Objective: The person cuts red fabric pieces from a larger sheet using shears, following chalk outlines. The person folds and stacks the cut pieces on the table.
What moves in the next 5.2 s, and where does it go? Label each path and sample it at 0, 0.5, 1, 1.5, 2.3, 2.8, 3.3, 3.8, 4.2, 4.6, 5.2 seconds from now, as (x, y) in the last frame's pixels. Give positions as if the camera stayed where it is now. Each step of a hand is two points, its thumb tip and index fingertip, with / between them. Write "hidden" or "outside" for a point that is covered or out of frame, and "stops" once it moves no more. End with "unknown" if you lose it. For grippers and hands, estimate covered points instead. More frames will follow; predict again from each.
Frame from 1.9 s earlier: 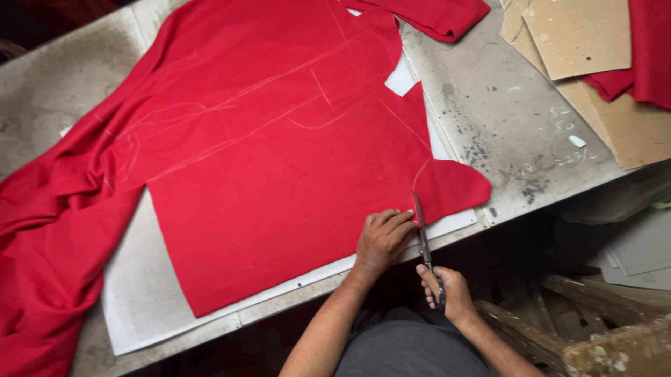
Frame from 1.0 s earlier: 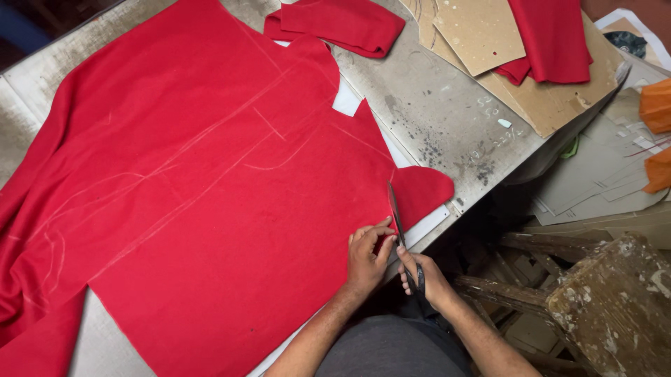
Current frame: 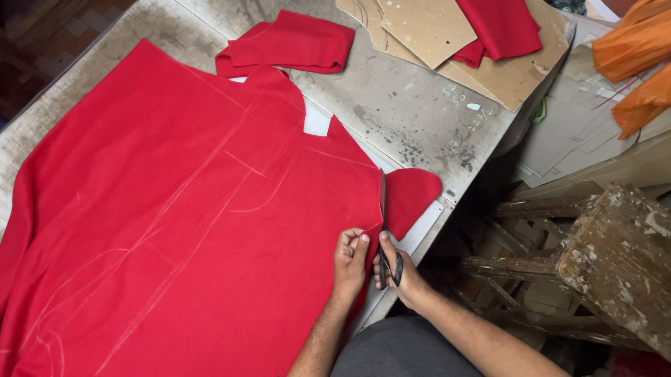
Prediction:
large metal shears with black handles: (385, 232) (376, 228) (377, 234) (461, 241) (468, 199) (449, 171) (444, 173) (442, 171) (492, 130) (469, 151) (439, 178)
small rounded red fabric piece: (410, 197) (410, 197) (410, 197) (414, 192) (398, 149) (399, 155) (388, 163) (394, 170) (409, 79) stops
tiny red fabric scrap: hidden hidden hidden hidden hidden hidden hidden hidden (409, 145) (439, 152) hidden
left hand: (364, 236)/(366, 234) (345, 231)/(349, 232) (338, 234)/(341, 232) (401, 191)/(382, 173) (396, 134)/(397, 131) (391, 141)/(393, 139) (387, 147)/(389, 143) (396, 146)/(399, 150) (387, 78)/(362, 68) (446, 157)/(443, 151) (375, 187)/(369, 185)
right hand: (388, 233)/(375, 264) (378, 234)/(368, 259) (381, 241)/(373, 269) (458, 253)/(454, 271) (484, 208)/(474, 223) (457, 182)/(454, 192) (454, 188)/(452, 196) (448, 184)/(458, 196) (494, 143)/(492, 161) (474, 166)/(476, 180) (452, 175)/(467, 192)

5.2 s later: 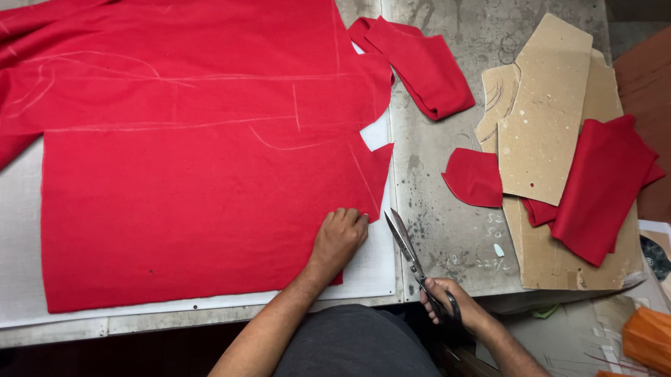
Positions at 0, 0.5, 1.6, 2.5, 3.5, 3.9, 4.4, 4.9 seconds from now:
large metal shears with black handles: (417, 270) (395, 243) (390, 226) (377, 192) (399, 181) (397, 135) (392, 126) (389, 129)
right hand: (428, 278)/(426, 303) (401, 250)/(399, 275) (390, 232)/(392, 258) (377, 199)/(382, 228) (403, 179)/(415, 200) (406, 137)/(419, 147) (410, 137)/(420, 128) (408, 140)/(422, 131)

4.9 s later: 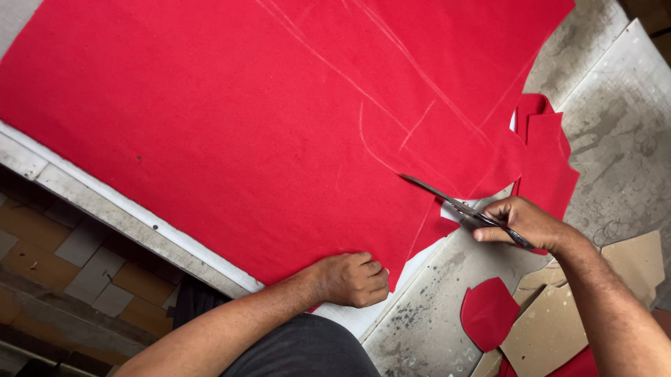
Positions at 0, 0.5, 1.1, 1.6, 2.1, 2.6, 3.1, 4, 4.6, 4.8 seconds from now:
large metal shears with black handles: (463, 209) (450, 206) (449, 212) (430, 208) (410, 195) (396, 200) (380, 197) (352, 174) (350, 181) (364, 201)
left hand: (387, 283)/(377, 282) (384, 286)/(376, 284) (350, 284)/(353, 280) (371, 206)/(366, 159) (361, 187)/(367, 163) (350, 184)/(358, 163) (346, 186)/(357, 164) (325, 182)/(331, 160) stops
right hand: (473, 238)/(489, 238) (450, 226)/(465, 232) (453, 230)/(463, 238) (440, 224)/(450, 245) (414, 212)/(428, 228) (400, 219)/(414, 245) (383, 208)/(381, 240) (350, 182)/(337, 216) (343, 190)/(332, 219) (376, 203)/(355, 237)

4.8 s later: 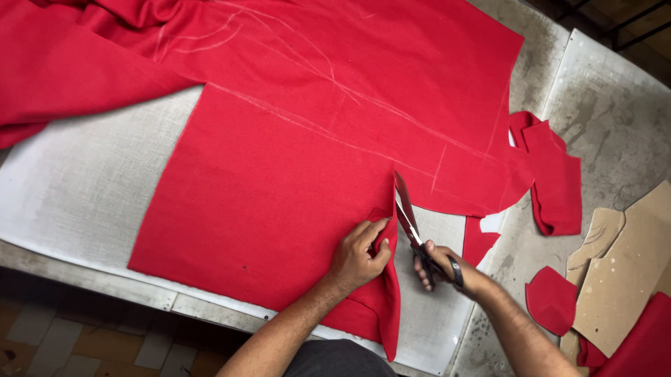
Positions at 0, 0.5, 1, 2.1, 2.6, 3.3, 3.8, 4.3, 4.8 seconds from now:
large metal shears with black handles: (416, 240) (437, 177) (435, 177) (414, 162) (392, 153) (364, 144) (332, 129) (324, 126) (304, 120)
left hand: (385, 240)/(385, 219) (386, 246)/(395, 224) (389, 248)/(399, 228) (392, 249)/(404, 230) (395, 250)/(405, 230) (398, 251)/(409, 232) stops
right hand: (428, 239)/(419, 272) (445, 189)/(456, 198) (446, 197)/(460, 196) (425, 179)/(444, 183) (398, 169)/(421, 174) (367, 163)/(400, 162) (340, 143)/(356, 150) (329, 138)/(356, 149) (308, 134)/(341, 140)

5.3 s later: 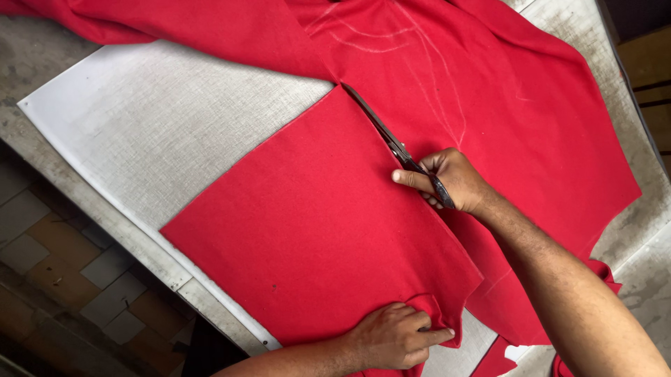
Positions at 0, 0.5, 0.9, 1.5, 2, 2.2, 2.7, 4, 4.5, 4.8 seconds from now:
large metal shears with black handles: (402, 153) (404, 150) (399, 132) (460, 194) outside outside outside outside stops
large red fabric garment panel: (323, 236) (323, 236) (323, 236) (323, 236) (323, 236) (323, 236) (330, 249) (337, 242) (334, 238) (372, 281)
left hand: (425, 345)/(449, 333) (426, 343)/(449, 332) (426, 338)/(449, 332) (423, 353)/(455, 325) (382, 307)/(374, 269) (390, 319)/(387, 296) (412, 324)/(413, 302) (237, 178)/(221, 142) (270, 206)/(288, 165) (346, 269)/(377, 223)
right hand: (398, 178)/(426, 194) (406, 173)/(430, 191) (401, 150)/(426, 170) (456, 222)/(487, 235) outside outside outside outside outside outside

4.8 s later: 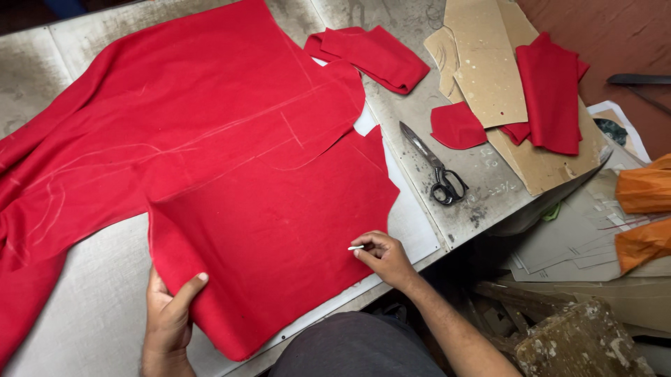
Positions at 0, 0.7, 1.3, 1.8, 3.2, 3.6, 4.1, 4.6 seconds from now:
large red fabric garment panel: (275, 236) (294, 229) (294, 227) (293, 229) (271, 278) (270, 226) (223, 249) (220, 242)
small pale tailor's chalk: (355, 247) (308, 218) (316, 205) (319, 208) hidden hidden (426, 199) (426, 199)
left hand: (201, 275)/(182, 241) (265, 245)/(247, 226) (265, 248)/(249, 230) (263, 245)/(247, 227) (29, 360)/outside (146, 285)/(92, 272) (149, 296)/(138, 304) (148, 295)/(145, 290)
right hand: (357, 252)/(354, 246) (312, 223)/(307, 217) (320, 208)/(316, 204) (322, 208)/(318, 204) (411, 213)/(398, 204) (374, 186)/(379, 160) (260, 192)/(250, 172) (279, 217)/(286, 186)

